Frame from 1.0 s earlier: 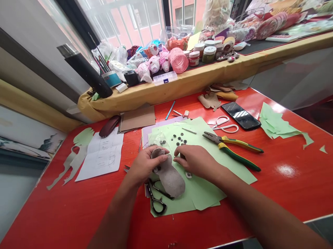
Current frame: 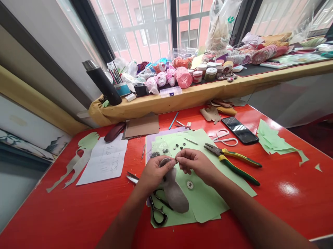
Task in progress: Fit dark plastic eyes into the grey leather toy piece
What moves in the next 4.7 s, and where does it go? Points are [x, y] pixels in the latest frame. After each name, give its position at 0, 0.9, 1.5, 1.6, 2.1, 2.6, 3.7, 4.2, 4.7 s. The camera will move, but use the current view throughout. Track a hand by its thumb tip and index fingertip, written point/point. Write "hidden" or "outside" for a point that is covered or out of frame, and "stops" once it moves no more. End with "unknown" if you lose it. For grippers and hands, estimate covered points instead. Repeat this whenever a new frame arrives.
grey leather toy piece: [173, 190] [176, 190] [177, 191] [180, 188] [183, 178] [181, 177] [183, 179] stops
left hand: [177, 161]/[176, 166] [176, 157]/[173, 164] [176, 158]/[174, 164] [175, 156]/[174, 164] [176, 164]/[175, 155] [176, 160]/[172, 160] [179, 161]/[174, 162] stops

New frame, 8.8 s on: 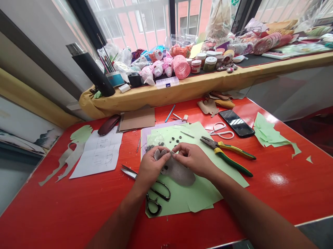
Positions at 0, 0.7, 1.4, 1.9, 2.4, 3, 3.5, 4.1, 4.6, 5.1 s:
grey leather toy piece: [178, 172] [179, 173] [181, 178] [179, 174] [179, 176] [176, 178] [172, 184] [173, 183] [176, 180] [177, 175]
left hand: [172, 153]/[169, 153] [172, 154]/[170, 156] [173, 157]/[169, 159] [171, 154]/[168, 156] [172, 156]/[169, 158] [171, 158]/[167, 161] [170, 161]/[167, 163] [171, 160]/[170, 163] [170, 158]/[167, 160] [171, 155]/[169, 158]
right hand: [174, 155]/[173, 156] [174, 155]/[175, 157] [173, 159]/[176, 160] [172, 156]/[174, 158] [173, 158]/[176, 159] [172, 158]/[173, 161] [172, 162]/[175, 166] [175, 162]/[176, 164] [171, 158]/[174, 161] [173, 158]/[174, 160]

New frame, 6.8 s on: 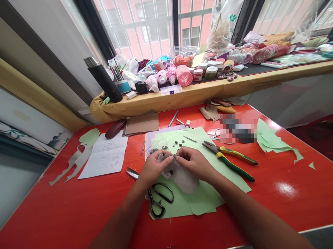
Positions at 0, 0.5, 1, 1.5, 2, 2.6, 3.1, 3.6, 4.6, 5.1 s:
grey leather toy piece: [182, 176] [182, 171] [182, 169] [183, 171] [183, 171] [185, 173] [185, 172] [184, 173] stops
left hand: [174, 157]/[172, 157] [171, 151]/[168, 154] [171, 152]/[169, 154] [174, 154]/[170, 155] [174, 154]/[172, 156] [175, 160]/[176, 159] [173, 158]/[180, 158] [173, 158]/[173, 160] stops

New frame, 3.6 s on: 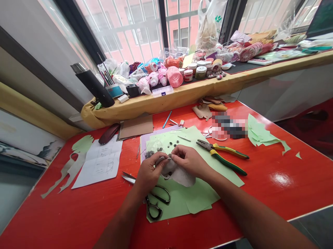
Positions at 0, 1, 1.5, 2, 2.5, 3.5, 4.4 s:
left hand: [167, 159]/[168, 161] [169, 159]/[168, 159] [169, 160]/[167, 161] [169, 161]/[163, 168] [168, 161]/[163, 166] stops
right hand: [172, 156]/[172, 158] [172, 158]/[171, 161] [171, 159]/[170, 162] [170, 158]/[170, 163] [168, 160]/[169, 163] [170, 162]/[171, 165] [169, 162]/[169, 164]

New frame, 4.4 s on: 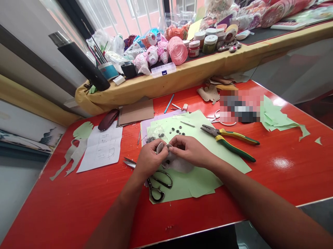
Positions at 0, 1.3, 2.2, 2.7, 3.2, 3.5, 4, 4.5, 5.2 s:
left hand: [169, 148]/[166, 152] [169, 145]/[168, 149] [171, 146]/[169, 149] [170, 151]/[168, 150] [167, 143]/[166, 143] [168, 144]/[169, 144] [169, 147]/[172, 148] [168, 147]/[169, 143] [170, 147]/[171, 147]
right hand: [171, 149]/[171, 150] [172, 147]/[171, 146] [173, 146]/[173, 146] [172, 149]/[172, 149] [175, 145]/[175, 144] [174, 144]/[173, 144] [176, 146]/[173, 147] stops

